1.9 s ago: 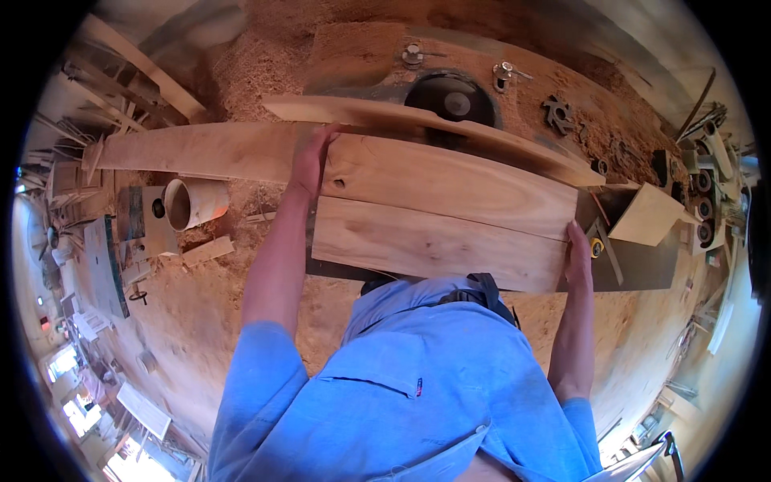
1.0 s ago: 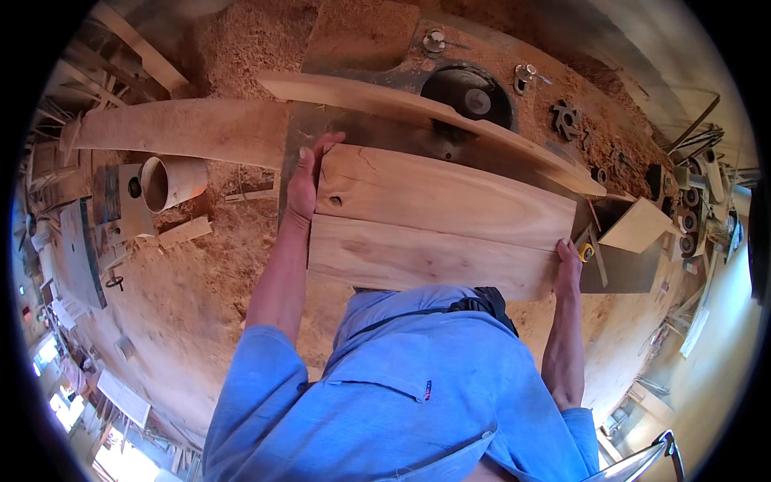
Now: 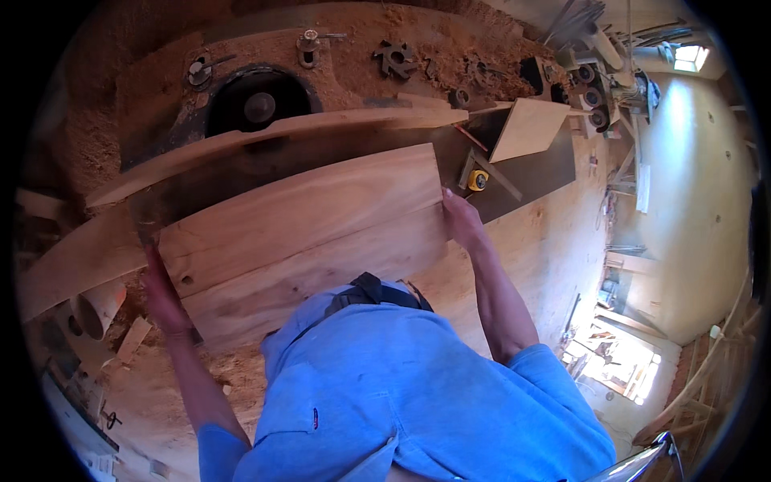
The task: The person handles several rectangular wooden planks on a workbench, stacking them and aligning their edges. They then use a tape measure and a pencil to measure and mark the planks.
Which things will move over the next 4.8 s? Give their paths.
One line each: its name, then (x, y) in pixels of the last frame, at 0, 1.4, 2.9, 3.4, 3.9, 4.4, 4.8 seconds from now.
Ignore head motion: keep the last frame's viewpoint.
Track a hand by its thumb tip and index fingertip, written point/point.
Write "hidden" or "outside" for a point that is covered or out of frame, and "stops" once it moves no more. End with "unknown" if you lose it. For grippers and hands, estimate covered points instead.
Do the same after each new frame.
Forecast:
wooden plank with dark knot: (307, 213) (293, 197) (301, 196) (305, 198) (313, 190) (310, 191) (305, 186)
left hand: (147, 270)/(159, 241) (163, 257)/(174, 237) (214, 297)/(184, 270) (230, 306)/(194, 284) (223, 301)/(188, 286) (219, 300)/(188, 284) (215, 297)/(187, 282)
right hand: (443, 191)/(427, 187) (450, 176)/(429, 175) (446, 184)/(435, 184) (459, 187)/(451, 185) (465, 183)/(457, 179) (460, 180)/(454, 175) (452, 179)/(448, 174)

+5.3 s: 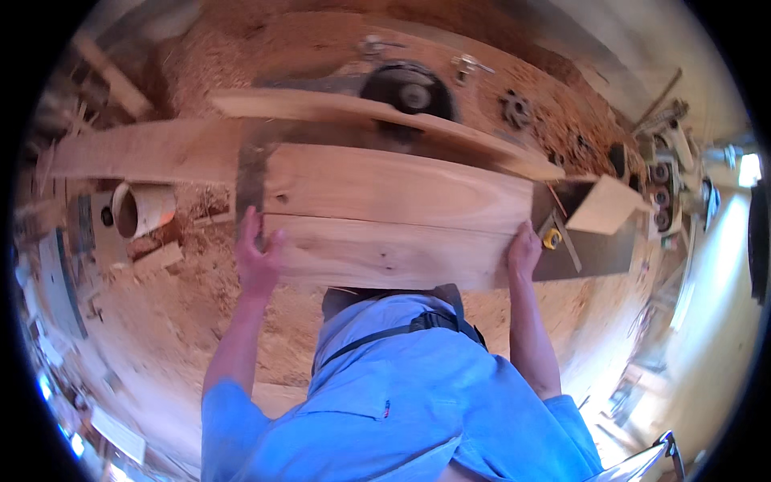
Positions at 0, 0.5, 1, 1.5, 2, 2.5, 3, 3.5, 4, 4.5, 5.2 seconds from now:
wooden plank with dark knot: (404, 187) (428, 185) (428, 186) (428, 186) (425, 187) (424, 188) (404, 174) stops
pale wooden plank: (392, 255) (390, 239) stops
yellow tape measure: (552, 239) (552, 239) (552, 239) (549, 235) (532, 238) (532, 242) (531, 242) (545, 256) (438, 309) (422, 300) (416, 295)
red pencil: (558, 201) (558, 201) (558, 201) (558, 201) (558, 201) (542, 176) (538, 236) hidden hidden hidden hidden
left hand: (279, 230)/(252, 207) (361, 203)/(347, 173) (448, 197)/(441, 165) (443, 195)/(437, 165) (441, 195)/(440, 168) (446, 194)/(447, 168) (448, 196)/(446, 171) (502, 255)/(496, 251) (413, 305)/(445, 300) (402, 287)/(420, 284) (404, 296)/(406, 277)
right hand: (528, 223)/(517, 234) (523, 245)/(505, 237) (522, 244)/(516, 236) (535, 243)/(540, 230) (535, 243)/(546, 226) (540, 198)/(544, 186) (530, 246)/(543, 231) (573, 261)/(544, 241) (429, 338)/(430, 300) (411, 331)/(416, 284) (399, 322)/(395, 277)

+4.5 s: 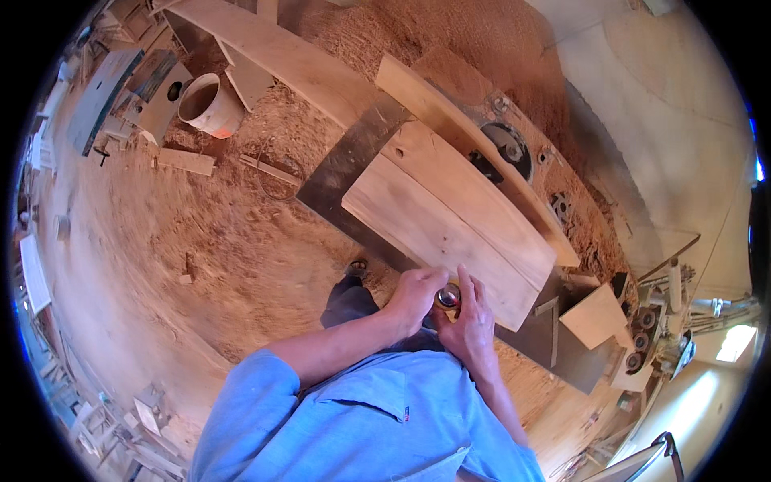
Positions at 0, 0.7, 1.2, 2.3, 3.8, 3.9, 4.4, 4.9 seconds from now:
yellow tape measure: (448, 296) (447, 288) (433, 290) (485, 291) (521, 314) stops
left hand: (444, 272)/(457, 279) (445, 278)/(450, 266) (421, 280)/(425, 260) (363, 181)/(357, 160) (446, 303)/(464, 286) (446, 303)/(463, 287) (448, 307)/(467, 289) (377, 193)/(362, 152)
right hand: (434, 312)/(461, 270) (428, 299)/(445, 259) (417, 301)/(431, 252) (486, 301)/(489, 284) (520, 320)/(524, 313) (516, 320)/(521, 315) (521, 318)/(523, 319) (524, 297)/(520, 298)

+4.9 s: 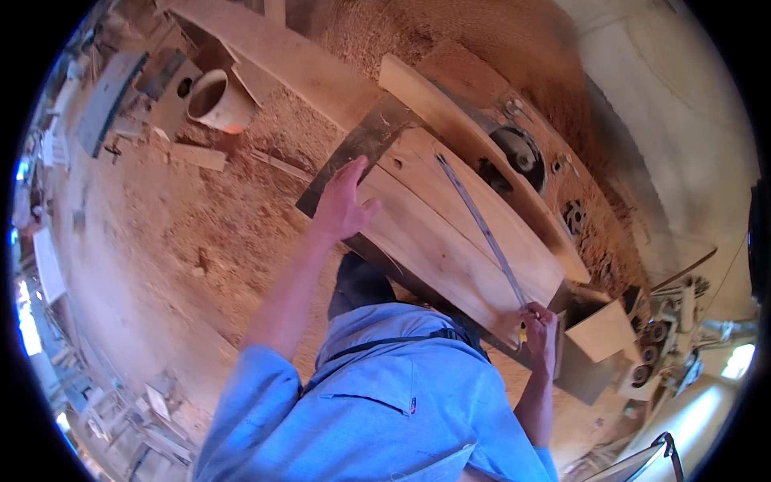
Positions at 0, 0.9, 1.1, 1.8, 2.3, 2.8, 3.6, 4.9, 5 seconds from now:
pale wooden plank: (440, 253) (431, 260) (430, 258) (429, 259) (427, 260) (412, 257) stops
yellow tape measure: (524, 331) (528, 295) (524, 293) (524, 290) (517, 291) (473, 280) (501, 318) (528, 303) (530, 304)
red pencil: hidden hidden hidden hidden hidden hidden (517, 306) (549, 301) (551, 302)
left hand: (376, 203)/(361, 160) (388, 208)/(368, 179) (382, 202)/(362, 175) (379, 201)/(361, 175) (374, 201)/(363, 174) (421, 207)/(428, 174) (506, 246)/(516, 220) (497, 246)/(514, 221) (496, 246)/(513, 222)
right hand: (528, 314)/(524, 314) (526, 277)/(525, 280) (522, 274)/(521, 279) (521, 270)/(517, 274) (514, 270)/(513, 273) (480, 277)/(476, 276) (519, 300)/(509, 300) (543, 290)/(540, 291) (545, 291)/(542, 292)

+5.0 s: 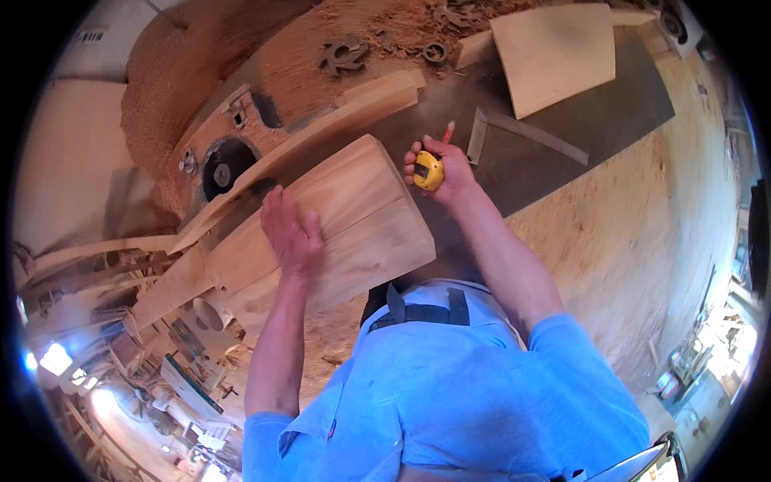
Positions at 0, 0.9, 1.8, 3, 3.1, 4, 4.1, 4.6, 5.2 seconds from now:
pale wooden plank: (347, 259) (347, 259) (347, 259) (316, 271) (314, 272) (306, 285) stops
yellow tape measure: (428, 171) (328, 249) (278, 291) (336, 243) (327, 241) (403, 168) (411, 168) (417, 169) (403, 169)
red pencil: (447, 134) (314, 237) hidden (322, 219) (311, 216) (392, 142) (397, 137) (418, 128) (306, 189)
left hand: (313, 216)/(289, 191) (317, 264)/(315, 243) (269, 282)/(262, 255) (244, 292)/(246, 274) (255, 291)/(245, 276) (332, 268)/(313, 241) (363, 250)/(345, 218) (387, 232)/(371, 198) (379, 236)/(369, 201)
right hand: (426, 137)/(418, 149) (313, 246)/(295, 204) (251, 283)/(254, 234) (320, 229)/(324, 228) (309, 227)/(314, 224) (386, 164)/(398, 145) (388, 157)/(400, 139) (405, 140)/(414, 137) (291, 207)/(299, 211)

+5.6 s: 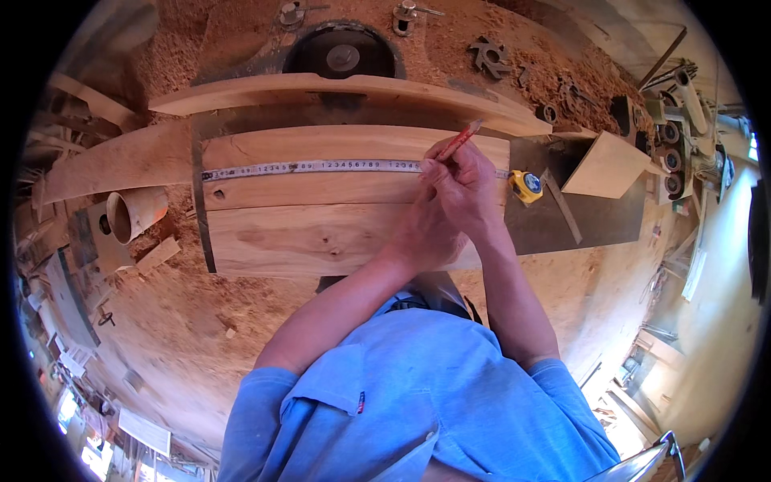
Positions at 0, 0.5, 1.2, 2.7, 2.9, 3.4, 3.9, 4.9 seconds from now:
red pencil: (455, 145) (436, 189) (455, 169) (441, 171) (440, 172) (442, 172) (439, 176) (408, 182)
left hand: (465, 226)/(480, 193) (467, 225)/(482, 191) (471, 224)/(478, 186) (477, 222)/(470, 175) (477, 222)/(468, 176) (477, 223)/(473, 178) (476, 219)/(472, 178) (477, 207)/(467, 163)
right hand: (425, 165)/(430, 155) (435, 189)/(429, 146) (412, 164)/(420, 164) (398, 169)/(404, 170) (398, 169)/(403, 170) (399, 170)/(404, 169) (399, 173)/(402, 170) (404, 169)/(398, 155)

